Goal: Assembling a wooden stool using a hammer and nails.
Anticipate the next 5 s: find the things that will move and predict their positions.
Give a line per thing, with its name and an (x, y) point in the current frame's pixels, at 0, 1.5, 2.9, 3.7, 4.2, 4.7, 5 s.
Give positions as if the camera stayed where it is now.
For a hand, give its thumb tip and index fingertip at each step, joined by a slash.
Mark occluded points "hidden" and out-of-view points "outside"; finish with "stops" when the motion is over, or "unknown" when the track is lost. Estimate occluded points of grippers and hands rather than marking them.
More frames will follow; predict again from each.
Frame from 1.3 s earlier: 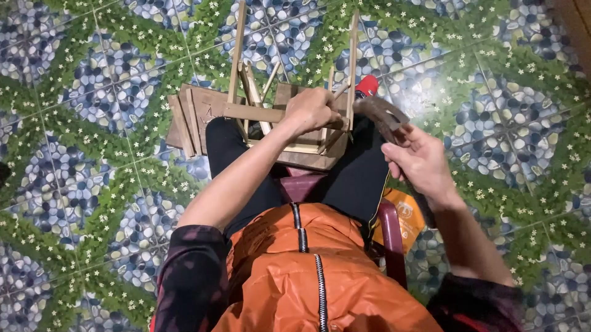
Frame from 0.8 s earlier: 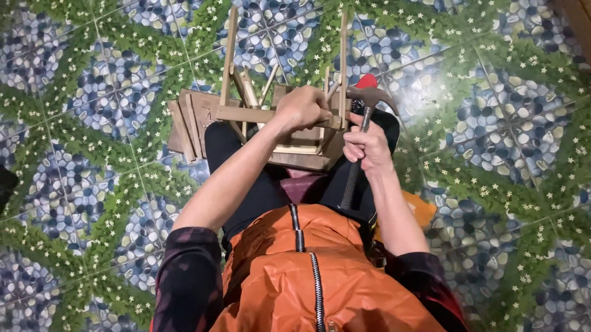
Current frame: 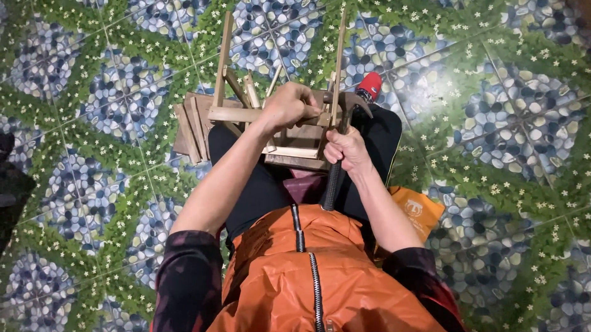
left hand: (317, 112)/(316, 111) (314, 123)/(311, 120) (316, 111)/(314, 110) stops
right hand: (324, 134)/(335, 137) (315, 135)/(324, 138) (317, 133)/(332, 144) (317, 133)/(324, 134) stops

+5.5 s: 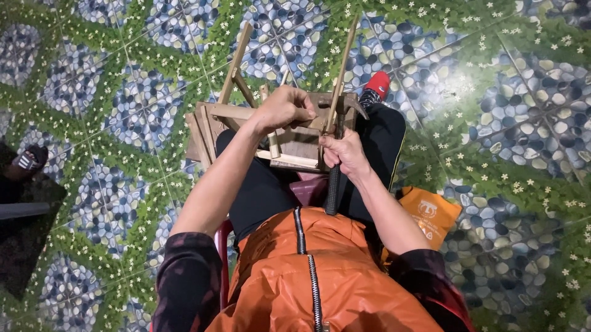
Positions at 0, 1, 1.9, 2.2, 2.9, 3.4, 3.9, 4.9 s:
claw hammer: (337, 140) (338, 140) (339, 144) (342, 147) (345, 148) (373, 147) (398, 161) (380, 166)
left hand: (313, 115)/(312, 114) (313, 115)/(311, 114) (318, 120)/(316, 118) (324, 123)/(324, 122) (325, 126)/(325, 124) (324, 130)/(323, 127) (327, 132)/(325, 130) (328, 138)/(326, 136)
right hand: (315, 138)/(324, 137) (316, 138)/(325, 136) (317, 143)/(327, 140) (328, 148)/(335, 135) (342, 137)/(342, 136) (367, 134)/(363, 129) (382, 161)/(384, 151) (361, 162)/(366, 161)

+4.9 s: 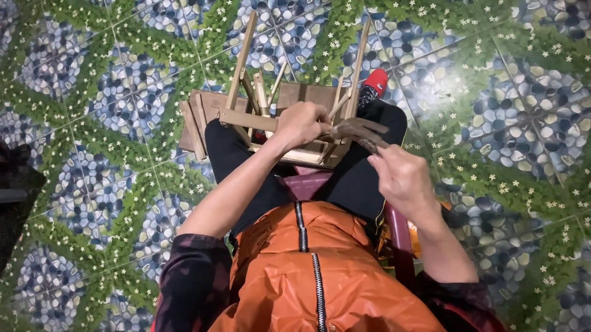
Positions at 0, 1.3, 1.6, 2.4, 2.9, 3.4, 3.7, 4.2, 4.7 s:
claw hammer: (386, 162) (388, 163) (385, 164) (389, 164) (377, 147) (364, 143) (363, 141) (366, 142) (353, 145)
wooden stool frame: (290, 111) (290, 111) (290, 111) (291, 110) (294, 112) (297, 115) (301, 115) (305, 109) (284, 103)
left hand: (333, 132)/(330, 130) (332, 131)/(329, 130) (330, 131)/(328, 132) (330, 132)/(328, 132) (328, 131)/(328, 134) (223, 125)/(201, 99) (259, 136)/(256, 126) (250, 107)/(246, 97) (228, 102)/(230, 89)
right hand: (367, 158)/(371, 156) (369, 160)/(374, 159) (367, 163)/(372, 159) (370, 162)/(375, 163) (354, 134)/(361, 131) (342, 132)/(349, 144) (345, 131)/(349, 137) (351, 131)/(351, 130) (338, 136)/(340, 142)

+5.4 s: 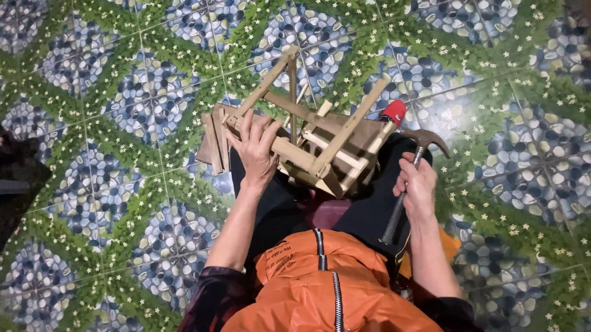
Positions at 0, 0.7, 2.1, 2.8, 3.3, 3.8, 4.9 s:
claw hammer: (411, 173) (379, 163) (390, 169) (393, 144) (378, 146) (336, 168) (296, 171)
wooden stool frame: (307, 129) (312, 130) (335, 107) (327, 128) (319, 138) (300, 149) (297, 138)
left hand: (282, 139)/(283, 122) (286, 136)/(232, 117) (296, 114)/(303, 101) (298, 184)/(312, 152) (308, 216)/(307, 177) (291, 215)/(281, 178) (261, 193)/(260, 184)
right hand: (402, 160)/(404, 158) (360, 150)/(369, 148) (379, 156)/(384, 151) (386, 126)/(387, 123) (363, 134)/(382, 139) (319, 161)/(327, 154) (277, 167)/(276, 146)

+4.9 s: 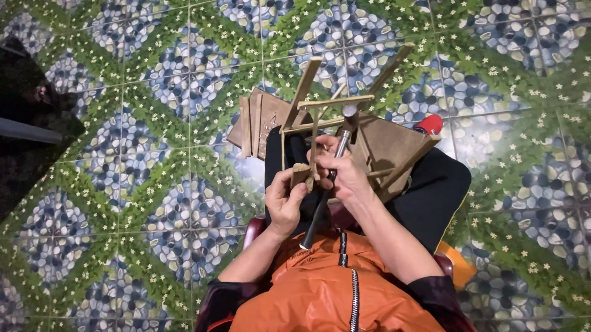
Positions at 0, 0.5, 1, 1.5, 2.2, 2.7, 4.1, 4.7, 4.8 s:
claw hammer: (334, 166) (369, 148) (382, 176) (377, 170) (366, 175) (368, 171) (373, 179) (383, 173) (388, 171)
wooden stool frame: (344, 134) (375, 120) (382, 135) (379, 147) (379, 143) (375, 144) (376, 145) (376, 142) (377, 139)
left hand: (300, 181)/(300, 173) (330, 176)/(330, 164) (349, 201)/(350, 194) (346, 207)/(344, 198) (333, 125)/(324, 87) (333, 111)/(351, 89) (342, 109)/(351, 93) (354, 100)/(360, 81) (359, 96)/(365, 76)
right hand: (316, 159)/(319, 138) (354, 137)/(362, 112) (364, 165)/(377, 134) (350, 171)/(367, 140) (345, 172)/(355, 148) (348, 180)/(356, 150) (354, 193)/(357, 161) (366, 183)/(368, 158) (372, 182)/(373, 158)

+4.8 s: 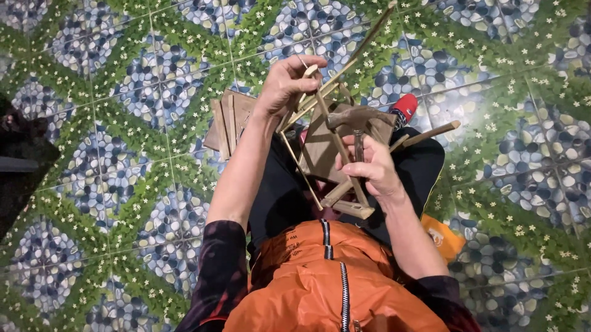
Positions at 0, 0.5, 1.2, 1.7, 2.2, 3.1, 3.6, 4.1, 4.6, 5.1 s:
claw hammer: (359, 155) (379, 149) (427, 144) (429, 159) (404, 169) (404, 168) (402, 167) (397, 168) (388, 167) (390, 166)
wooden stool frame: (344, 124) (335, 117) (340, 111) (339, 104) (336, 102) (324, 95) (328, 94) (327, 92) (322, 91) (313, 93)
small metal nail: (304, 64) (321, 44) (307, 21) (262, 20) (241, 37) hidden hidden hidden hidden hidden
left hand: (319, 84)/(322, 63) (345, 77)/(347, 51) (336, 52)/(337, 19) (299, 46)/(292, 10) (280, 52)/(266, 20) (353, 77)/(352, 54) (358, 100)/(368, 55) (361, 106)/(364, 73) (367, 100)/(371, 69) (372, 120)/(378, 96)
right hand: (344, 168)/(343, 144) (353, 158)/(357, 145) (415, 134)/(411, 140) (424, 148)/(422, 143) (387, 159)/(393, 149) (397, 143)/(403, 146) (396, 142)/(399, 147) (397, 140)/(398, 146) (385, 143)/(387, 148) (384, 146)/(388, 147)

